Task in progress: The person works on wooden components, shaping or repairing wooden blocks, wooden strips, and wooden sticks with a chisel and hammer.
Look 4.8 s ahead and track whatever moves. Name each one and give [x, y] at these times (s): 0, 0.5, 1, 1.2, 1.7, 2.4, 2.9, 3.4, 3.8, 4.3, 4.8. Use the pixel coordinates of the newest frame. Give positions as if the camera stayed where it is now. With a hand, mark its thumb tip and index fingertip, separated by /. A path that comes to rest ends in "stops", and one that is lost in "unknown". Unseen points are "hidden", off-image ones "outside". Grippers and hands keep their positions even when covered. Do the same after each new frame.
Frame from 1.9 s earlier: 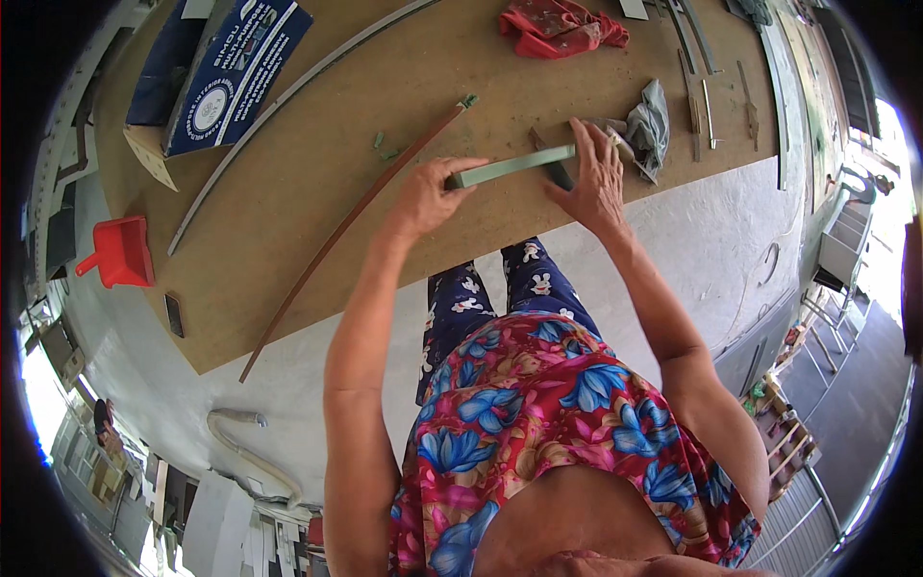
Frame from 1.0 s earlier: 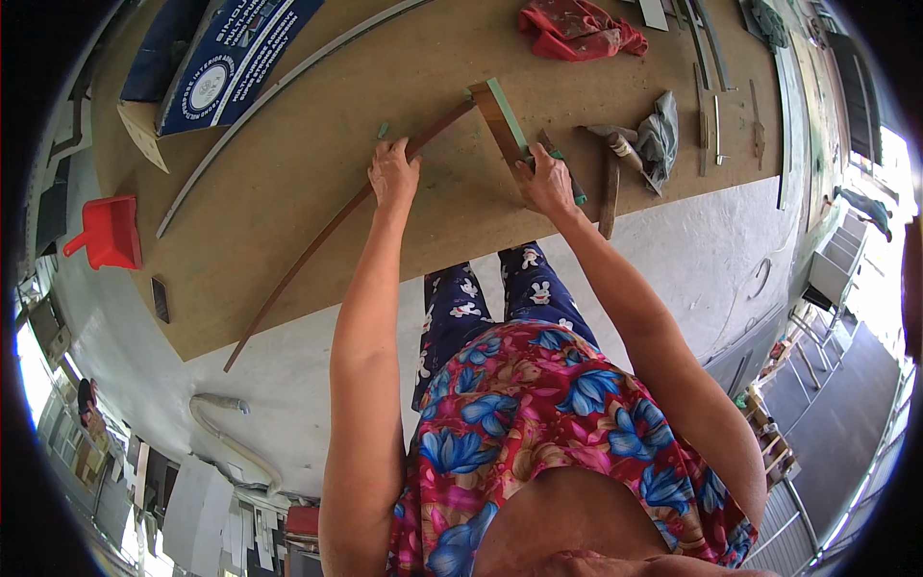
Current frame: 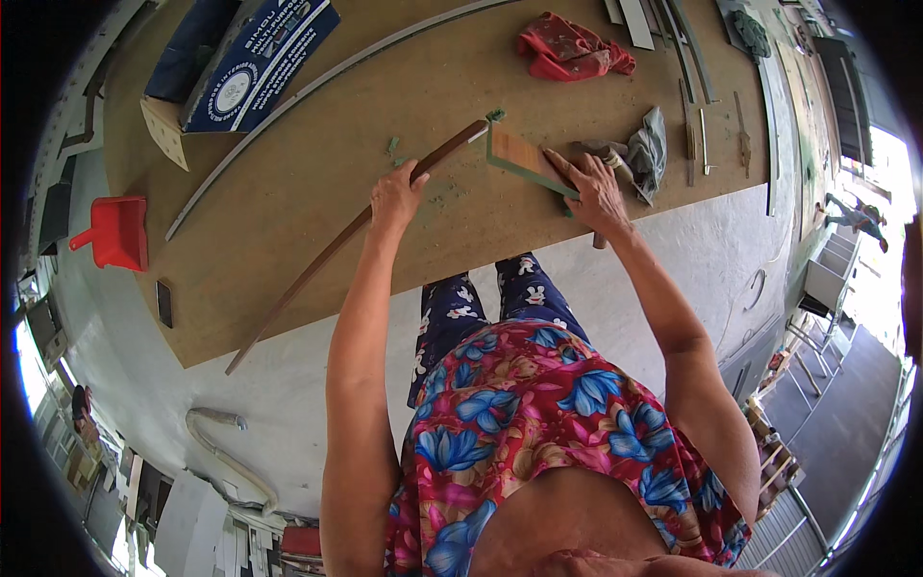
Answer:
short wooden board with green edges: [539, 164] [576, 146] [546, 152] [525, 160] [498, 139] [508, 126] [528, 135] [501, 145] [491, 151] [470, 154] [475, 157]
long brown wooden strip: [353, 226] [354, 237] [341, 247] [337, 245] [354, 233] [366, 233] [371, 226] [351, 220] [348, 223] [362, 216] [362, 216]
left hand: [424, 177]/[412, 162] [423, 195]/[413, 180] [406, 207]/[398, 192] [400, 202]/[392, 186] [407, 175]/[397, 163] [424, 173]/[414, 159] [431, 170]/[424, 159] [415, 171]/[408, 152] [415, 168]/[411, 151] [453, 118]/[432, 116] [451, 113]/[447, 112]
right hand: [569, 194]/[554, 148] [609, 138]/[564, 123] [577, 150]/[537, 137] [542, 187]/[540, 160] [503, 175]/[506, 157] [515, 157]/[522, 140] [535, 163]/[541, 147] [506, 170]/[510, 153] [497, 176]/[503, 156] [485, 184]/[486, 168] [488, 177]/[482, 167]

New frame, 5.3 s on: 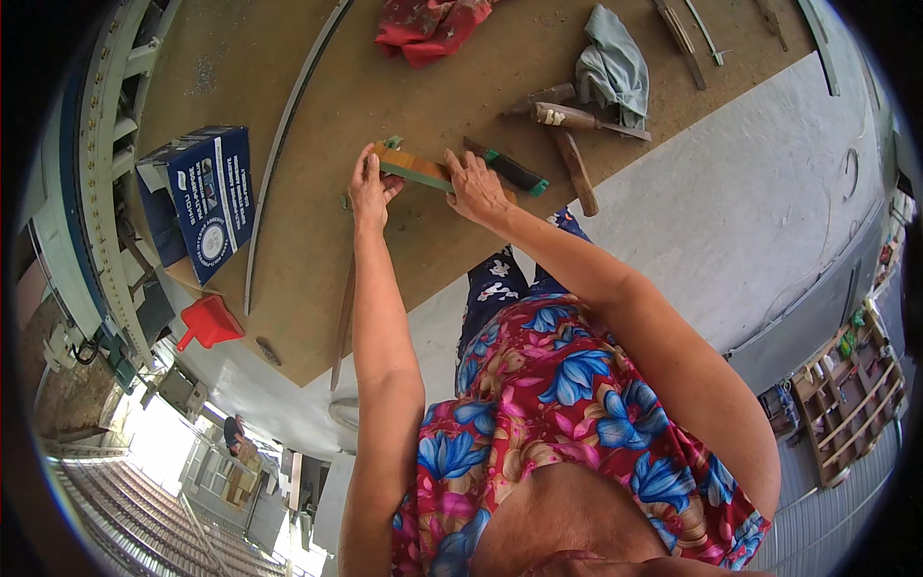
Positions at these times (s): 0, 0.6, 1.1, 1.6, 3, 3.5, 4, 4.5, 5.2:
short wooden board with green edges: [433, 173] [447, 176] [449, 172] [449, 171] [443, 153] [439, 155] [443, 155] [435, 155] [446, 149]
left hand: [373, 154]/[374, 145] [373, 151]/[374, 142] [376, 147]/[375, 140] [376, 145]/[375, 138] [391, 171]/[372, 161] [400, 177]/[383, 166] [398, 185]/[382, 170] [390, 182]/[389, 179] [393, 182]/[394, 177]
right hand: [451, 194]/[450, 159] [565, 182]/[579, 152] [570, 179]/[582, 147] [568, 178]/[584, 144] [461, 174]/[454, 149] [468, 184]/[461, 152] [463, 176]/[460, 155] [462, 173]/[453, 154] [469, 173]/[464, 146]

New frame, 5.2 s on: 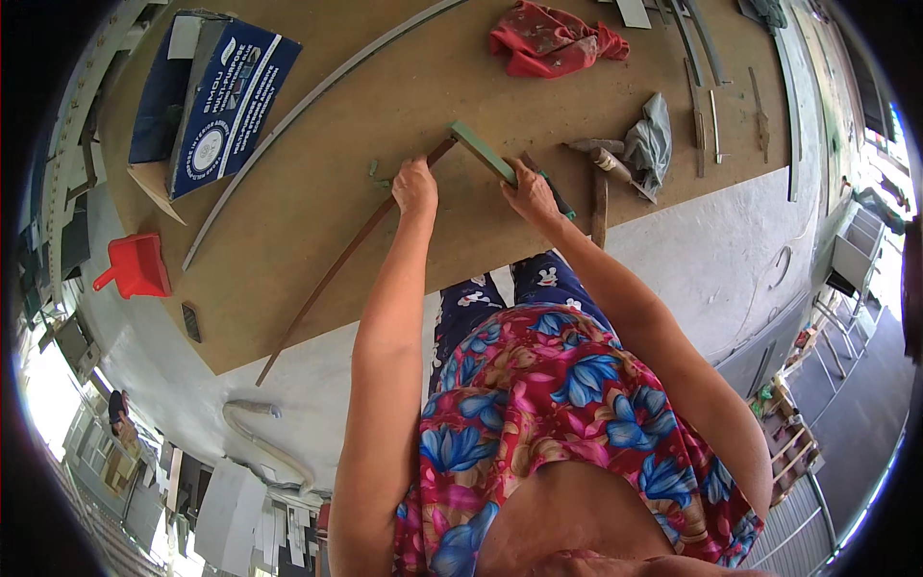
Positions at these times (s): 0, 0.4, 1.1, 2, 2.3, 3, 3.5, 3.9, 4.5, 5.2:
short wooden board with green edges: [490, 157] [491, 153] [493, 174] [482, 154] [498, 143] [533, 106] [528, 104] [518, 98] [520, 93] [544, 96]
long brown wooden strip: [361, 235] [361, 235] [349, 236] [353, 222] [354, 217] [352, 214] [363, 229] [362, 226] [352, 230] [331, 214]
left hand: [420, 170]/[422, 166] [420, 182]/[408, 166] [379, 215]/[365, 205] [392, 189]/[379, 177] [390, 188]/[377, 176] [387, 194]/[370, 175] [394, 205]/[378, 187] [392, 201]/[377, 184] [386, 191]/[370, 172] [391, 173]/[381, 154]
right hand: [504, 186]/[507, 161] [508, 182]/[513, 160] [487, 180]/[489, 172] [484, 176]/[497, 170] [497, 169]/[512, 159] [541, 133]/[547, 109] [524, 118]/[534, 107] [520, 121]/[530, 103] [519, 114]/[528, 102] [530, 119]/[543, 123]

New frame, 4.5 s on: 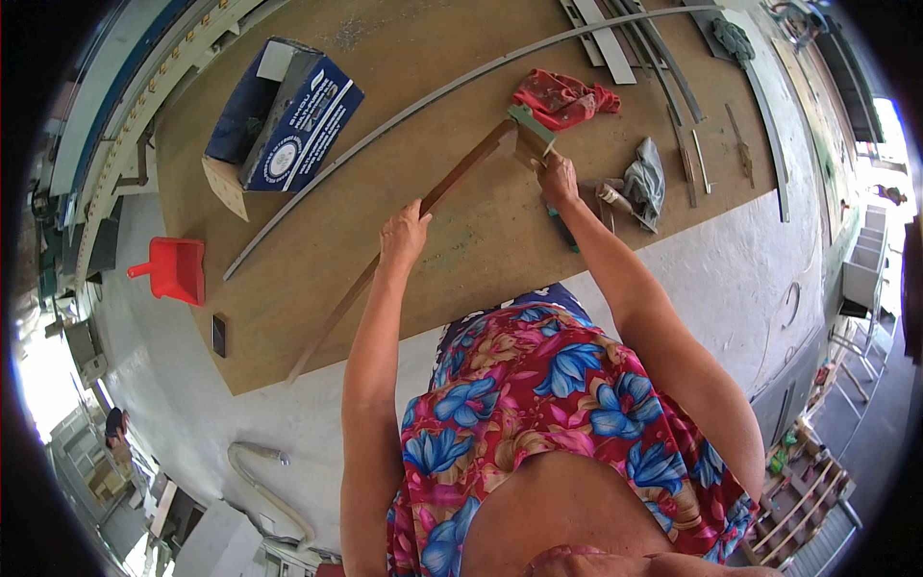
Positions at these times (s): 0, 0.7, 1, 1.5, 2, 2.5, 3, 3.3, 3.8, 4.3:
short wooden board with green edges: [534, 143] [552, 145] [543, 150] [535, 166] [487, 198] [497, 189] hidden hidden hidden hidden
long brown wooden strip: [398, 242] [383, 226] [390, 225] [390, 224] [393, 225] [411, 220] [412, 230] [414, 205] [419, 178] [412, 178]
knife with green and black handle: [560, 225] [560, 225] [560, 225] [560, 225] [560, 225] [560, 225] [560, 225] [560, 225] [563, 220] [547, 200]
left hand: [427, 216]/[414, 201] [432, 201]/[424, 187] [428, 205]/[421, 187] [427, 204]/[421, 189] [435, 205]/[430, 192] [454, 224]/[440, 188] [443, 229]/[434, 204] [440, 206]/[436, 176] [442, 180]/[438, 148] [480, 245]/[469, 211]
right hand: [533, 160]/[540, 150] [543, 165]/[553, 169] [541, 170]/[548, 170] [530, 178]/[536, 182] [479, 207]/[480, 211] [475, 206]/[475, 210] [464, 202]/[468, 205] [489, 207]/[490, 202] [562, 244]/[576, 225] [545, 222]/[556, 205]

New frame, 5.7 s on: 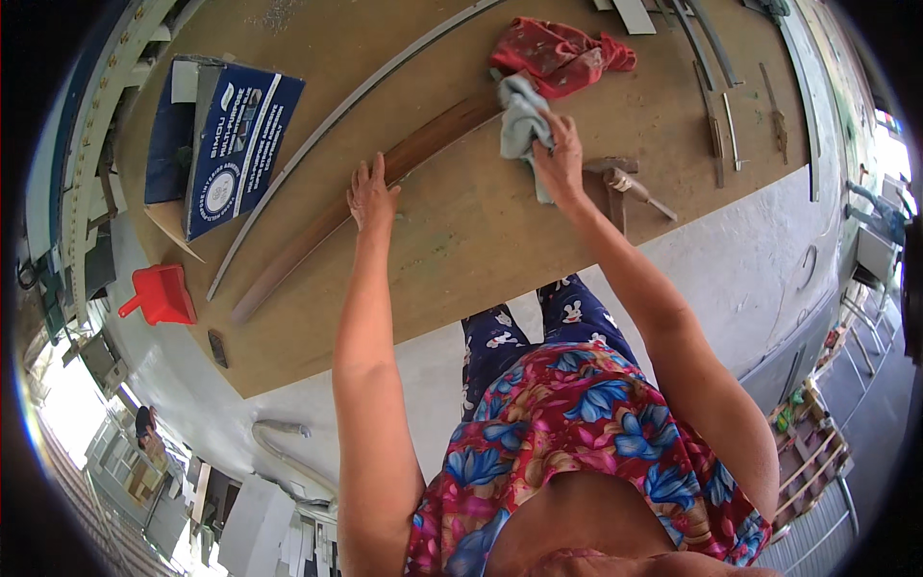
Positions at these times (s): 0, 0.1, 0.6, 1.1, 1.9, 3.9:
long brown wooden strip: [372, 180] [376, 179] [359, 190] [340, 196] stops
gray rag: [522, 121] [502, 131] [411, 216] [410, 223] [462, 259] [298, 346]
left hand: [394, 188]/[376, 152] [395, 187]/[380, 153] [366, 202]/[351, 176] [411, 381]/[398, 371] [417, 440]/[409, 432] [395, 440]/[391, 434]
right hand: [540, 138]/[543, 105] [511, 157]/[513, 124] [429, 235]/[419, 206] [426, 245]/[416, 222] [466, 278]/[460, 258] [310, 373]/[305, 366]

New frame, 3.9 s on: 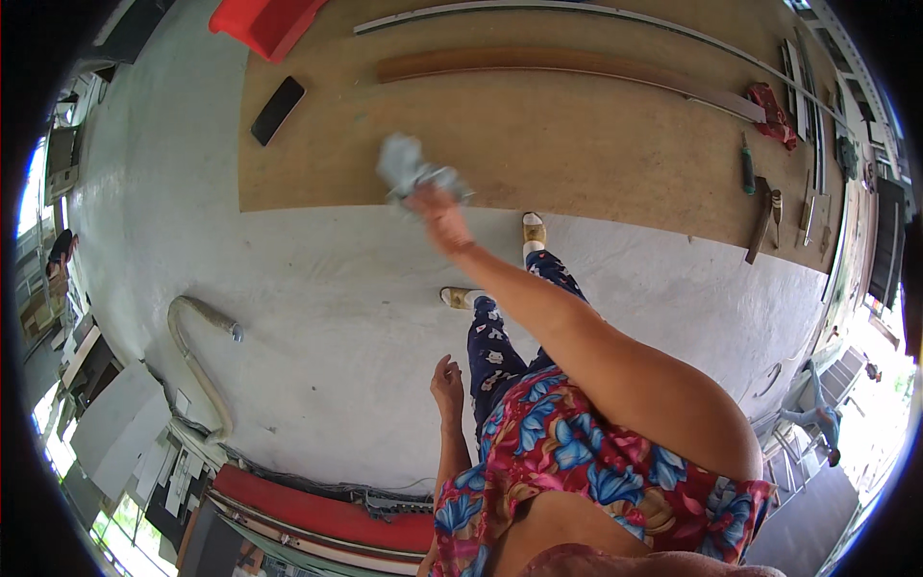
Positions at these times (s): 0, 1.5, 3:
gray rag: [412, 170] [499, 101] [425, 45]
left hand: [453, 365]/[447, 356] [374, 368]/[373, 360] [289, 136]/[264, 115]
right hand: [416, 209]/[404, 201] [466, 126]/[471, 117] [416, 74]/[409, 52]

